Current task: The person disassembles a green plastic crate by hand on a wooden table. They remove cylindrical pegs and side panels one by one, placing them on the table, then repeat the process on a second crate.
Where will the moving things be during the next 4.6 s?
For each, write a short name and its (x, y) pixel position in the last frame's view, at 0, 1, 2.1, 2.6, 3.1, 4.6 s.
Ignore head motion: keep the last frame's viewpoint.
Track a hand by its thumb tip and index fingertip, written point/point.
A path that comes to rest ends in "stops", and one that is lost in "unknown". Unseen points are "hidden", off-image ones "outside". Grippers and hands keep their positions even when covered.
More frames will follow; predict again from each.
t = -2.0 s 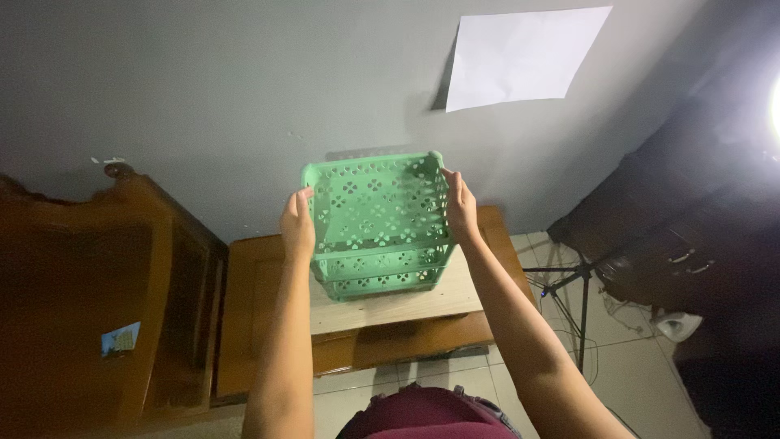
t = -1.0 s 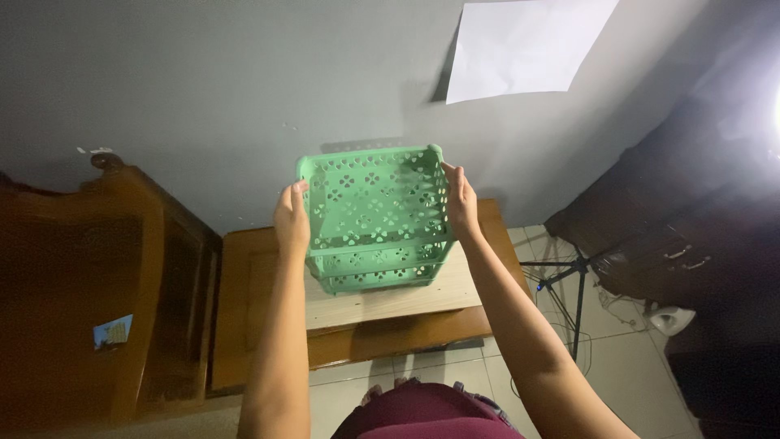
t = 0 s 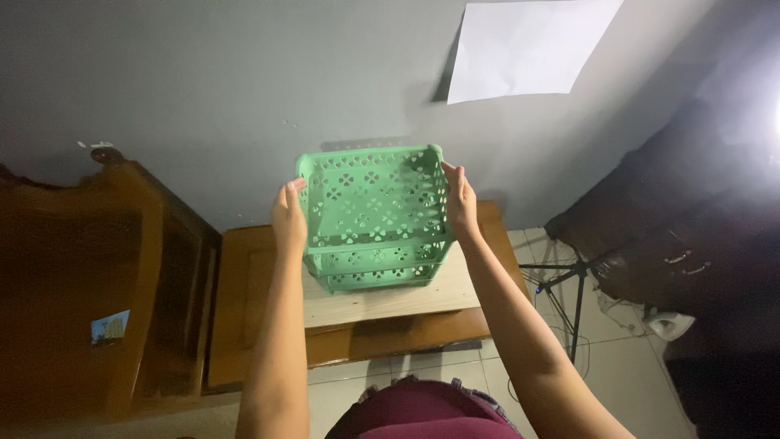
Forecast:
green plastic tiered crate: (374, 216) (393, 214) (381, 205) (378, 213) (378, 217) (339, 213)
long green plastic tube: hidden hidden (361, 278) (379, 279) (386, 265) hidden
short green plastic peg: hidden hidden (398, 308) hidden hidden (424, 249)
long green plastic tube: hidden hidden (447, 170) (399, 143) (419, 157) (353, 146)
short green plastic peg: hidden hidden (481, 203) (451, 145) (464, 168) (398, 142)
left hand: (289, 182)/(304, 180) (341, 262)/(336, 249) (283, 214)/(300, 227) (287, 256)/(306, 259) (294, 238)/(316, 239) (396, 263)/(388, 253)
right hand: (462, 169)/(444, 164) (453, 208)/(451, 208) (410, 266)/(430, 260) (435, 243)/(445, 231) (430, 266)/(433, 273) (455, 247)/(449, 253)

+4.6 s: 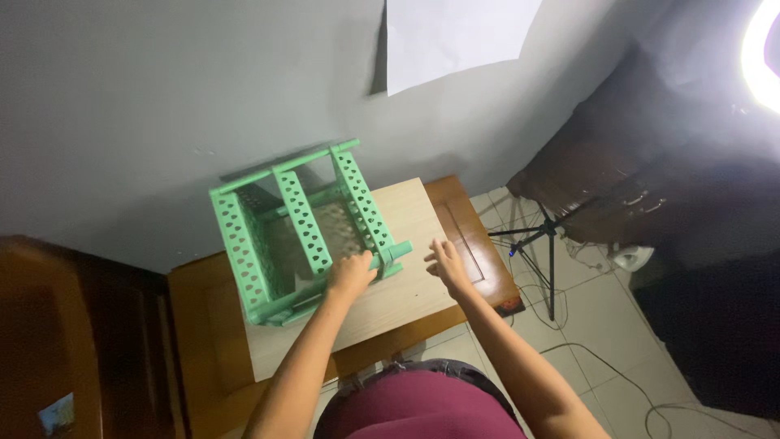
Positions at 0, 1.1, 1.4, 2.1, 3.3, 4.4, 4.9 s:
green plastic tiered crate: (305, 234) (325, 238) (328, 239) (329, 243) (331, 241) (334, 234) (314, 240)
long green plastic tube: hidden hidden hidden hidden hidden (467, 229) (438, 259)
short green plastic peg: (401, 249) (425, 236) (430, 235) (435, 233) hidden (438, 219) (422, 245)
long green plastic tube: (302, 160) (313, 167) (316, 167) (314, 170) (318, 171) (317, 165) (309, 167)
left hand: (375, 270)/(365, 262) (412, 262)/(400, 258) (414, 262)/(401, 258) (377, 298)/(369, 260) (418, 257)/(405, 256) (409, 269)/(397, 246) (367, 287)/(365, 284)
right hand: (431, 240)/(428, 246) (432, 221)/(432, 233) (436, 218)/(435, 228) (384, 288)/(373, 270) (436, 217)/(439, 219) (464, 242)/(462, 239) (437, 268)/(445, 266)

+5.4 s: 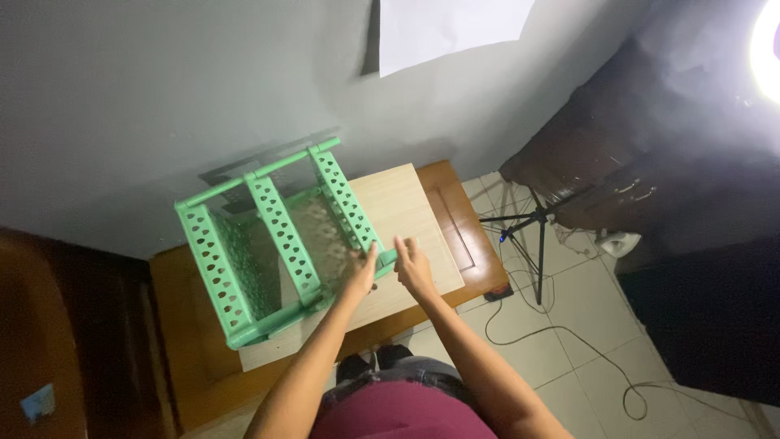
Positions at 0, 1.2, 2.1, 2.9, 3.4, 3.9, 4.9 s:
green plastic tiered crate: (280, 244) (280, 237) (276, 251) (273, 244) (278, 243) (283, 244) (265, 235)
short green plastic peg: (389, 256) (389, 235) hidden (434, 260) stops
long green plastic tube: (280, 165) (263, 162) (253, 179) (265, 165) (272, 161) (282, 163) hidden
short green plastic peg: (329, 144) (309, 133) (291, 142) (312, 139) (317, 137) (318, 144) hidden
left hand: (375, 247)/(363, 260) (378, 225)/(381, 241) (373, 226)/(374, 241) (371, 236)/(371, 251) (371, 235)/(368, 246) (287, 187)/(273, 173) (333, 233)/(332, 225)
right hand: (398, 243)/(399, 249) (399, 211)/(398, 221) (403, 205)/(416, 216) (436, 246)/(438, 257) (454, 236)/(460, 238) (345, 231)/(357, 207) (368, 194)/(370, 202)

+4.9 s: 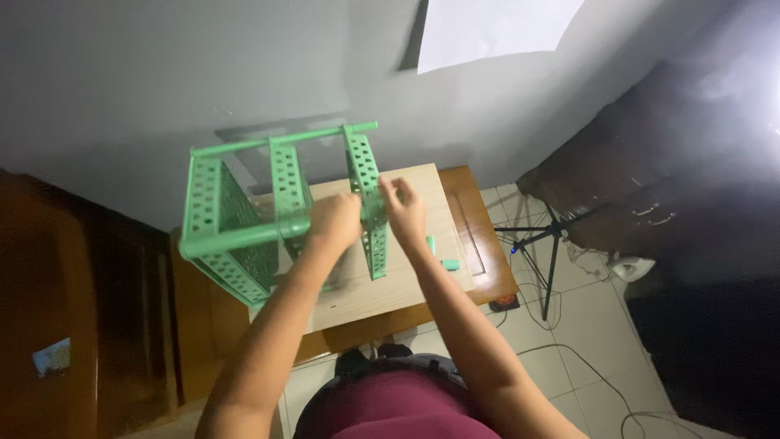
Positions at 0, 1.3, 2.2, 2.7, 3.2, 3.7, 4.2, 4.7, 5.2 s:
green plastic tiered crate: (286, 213) (281, 206) (273, 198) (272, 195) (270, 201) (277, 193) (269, 191) (265, 201) (270, 205)
long green plastic tube: hidden hidden (302, 218) (427, 194) (452, 232) (440, 214) stops
short green plastic peg: hidden (394, 207) (379, 213) (381, 211) (383, 211) (386, 212) (384, 208) (379, 212) (375, 215)
short green plastic peg: (367, 126) (345, 120) (349, 120) (350, 118) (352, 118) (353, 116) (349, 111) (346, 119) (344, 120)
left hand: (352, 219)/(351, 211) (297, 216)/(280, 203) (270, 205)/(273, 184) (300, 199)/(283, 183) (372, 215)/(363, 222) (375, 215)/(362, 223) (370, 211)/(362, 218) (361, 205)/(357, 214) (364, 207)/(360, 216)
right hand: (390, 183)/(390, 192) (322, 244)/(320, 229) (307, 229)/(307, 211) (447, 181)/(432, 177) (445, 227)/(446, 229) (436, 216)/(439, 210) (450, 197)/(445, 200) (374, 197)/(378, 210) (385, 192)/(381, 206)

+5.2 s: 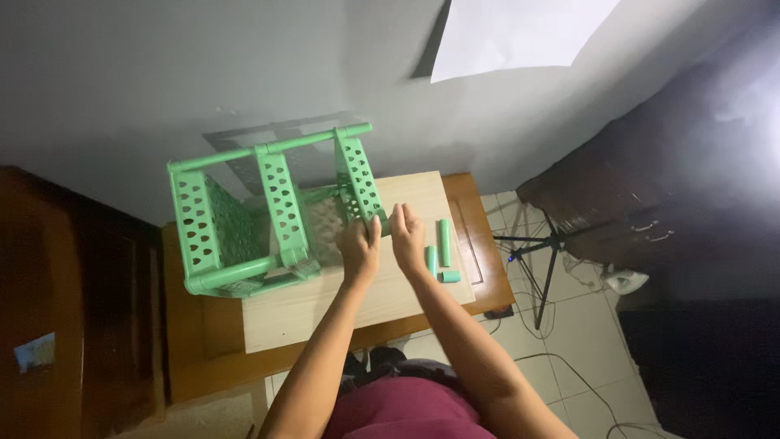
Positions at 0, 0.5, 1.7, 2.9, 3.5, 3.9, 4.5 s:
green plastic tiered crate: (278, 213) (286, 213) (278, 206) (276, 228) (299, 239) (300, 238) (308, 231)
short green plastic peg: (386, 227) hidden (383, 227) (362, 227) (377, 255) (371, 258) (380, 255)
short green plastic peg: (360, 128) (369, 128) (364, 125) (377, 136) (417, 210) (419, 211) (425, 199)
left hand: (376, 219)/(371, 227) (382, 234)/(383, 211) (371, 216)/(369, 222) (347, 206)/(363, 220) (370, 222)/(369, 246) (368, 223)/(367, 244) (362, 218)/(360, 230)
right hand: (398, 204)/(393, 218) (397, 231)/(400, 219) (390, 206)/(394, 217) (361, 231)/(363, 208) (372, 262)/(387, 243) (370, 264)/(384, 247) (374, 263)/(386, 238)

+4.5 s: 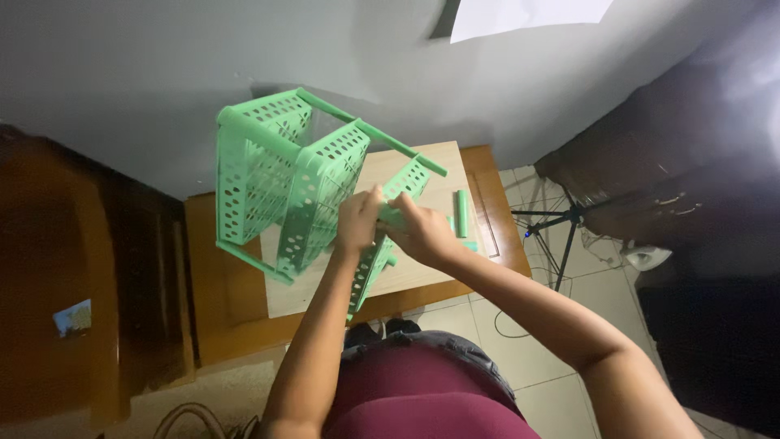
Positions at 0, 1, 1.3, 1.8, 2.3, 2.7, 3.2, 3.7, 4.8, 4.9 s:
green plastic tiered crate: (317, 199) (294, 202) (304, 208) (299, 222) (298, 217) (296, 214) (247, 211) (304, 216) (326, 222) (323, 219)
short green plastic peg: (390, 213) (438, 198) (426, 199) stops
short green plastic peg: (434, 167) (390, 133) (405, 144) hidden hidden hidden (506, 117) (440, 185) (427, 174) (427, 174)
left hand: (370, 187)/(369, 201) (383, 239)/(384, 232) (395, 259)/(390, 243) (375, 136)/(369, 147) (378, 135)/(370, 153) (378, 137)/(369, 156) (315, 117)/(307, 143) (385, 124)/(372, 146) (379, 162)/(363, 155) (378, 159)/(360, 153)
right hand: (383, 230)/(395, 205) (431, 206)/(436, 205) (436, 180)/(446, 180) (389, 148)/(391, 152) (385, 140)/(390, 153) (385, 142)/(391, 156) (521, 104)/(499, 129) (438, 183)/(444, 181) (384, 169)/(393, 131) (386, 170)/(397, 133)

